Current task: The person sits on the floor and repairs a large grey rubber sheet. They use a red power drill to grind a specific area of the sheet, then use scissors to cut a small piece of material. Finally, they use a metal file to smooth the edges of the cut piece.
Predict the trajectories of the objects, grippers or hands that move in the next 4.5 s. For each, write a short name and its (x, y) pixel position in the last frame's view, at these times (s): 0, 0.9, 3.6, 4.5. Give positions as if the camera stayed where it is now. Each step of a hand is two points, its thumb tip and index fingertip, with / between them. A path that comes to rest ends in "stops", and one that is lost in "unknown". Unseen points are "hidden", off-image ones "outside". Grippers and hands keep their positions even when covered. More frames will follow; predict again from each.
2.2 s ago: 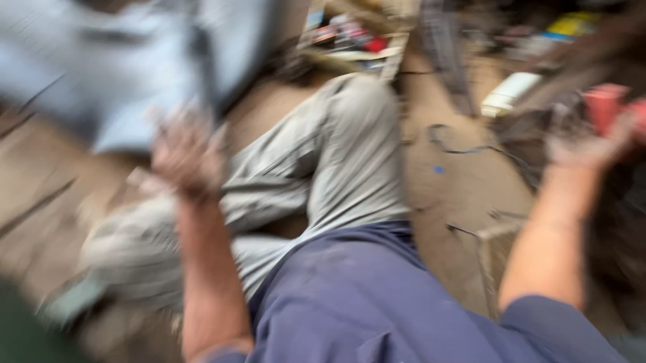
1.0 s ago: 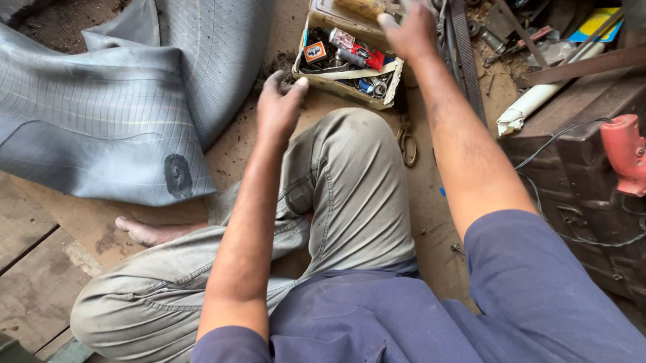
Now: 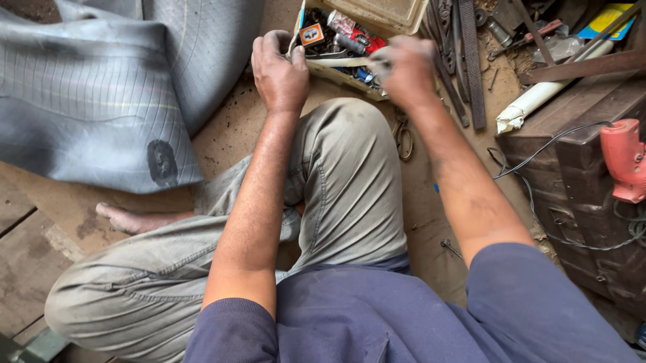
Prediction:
translucent plastic box with hinged lid: (355, 42) (342, 47) outside outside
thin black rubber strip with white backing: (345, 63) (350, 32) (358, 150) (358, 150)
left hand: (299, 49)/(288, 41) (294, 64)/(286, 60) (269, 78)/(256, 64) (291, 74)/(277, 62)
right hand: (379, 65)/(381, 60) (360, 40)/(362, 40) outside (327, 73)/outside

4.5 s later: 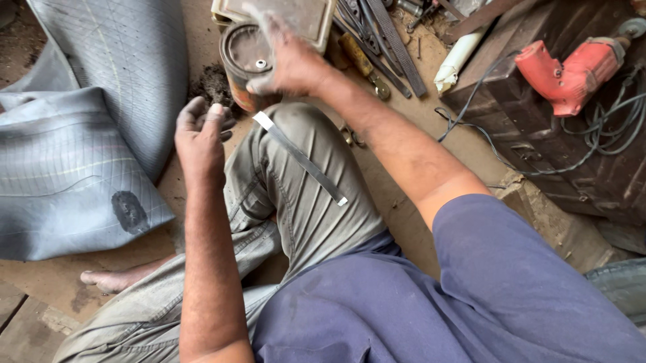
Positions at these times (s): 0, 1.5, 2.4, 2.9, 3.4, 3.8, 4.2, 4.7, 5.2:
dark-handled glue brush: hidden hidden outside (353, 13) (207, 95) (204, 117) (210, 115) (212, 120) (199, 116)
left hand: (217, 105)/(204, 97) (182, 107)/(169, 102) (187, 139)/(179, 129) (185, 148)/(176, 135) (125, 100)/(133, 73) (99, 127)/(133, 96) (136, 117)/(144, 99) (136, 119)/(147, 99) (118, 147)/(121, 93)

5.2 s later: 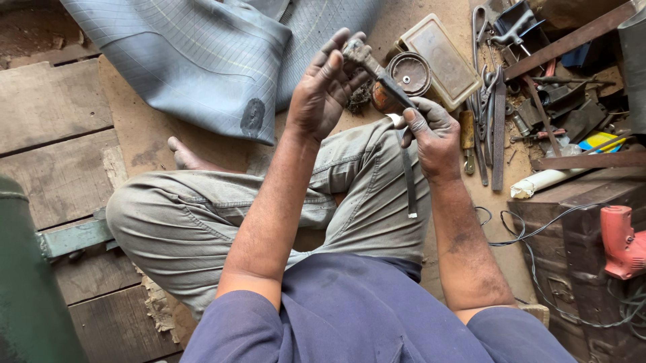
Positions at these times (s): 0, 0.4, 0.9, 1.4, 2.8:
dark-handled glue brush: (384, 78) (379, 88) (381, 88) (381, 90) (421, 84)
left hand: (333, 55)/(345, 32) (335, 61)/(331, 22) (334, 59)/(316, 29) (297, 41)/(282, 20) (324, 51)/outside
right hand: (407, 111)/(403, 101) (401, 120)/(399, 108) (404, 120)/(405, 105) (408, 120)/(409, 105) (454, 112)/(435, 119)

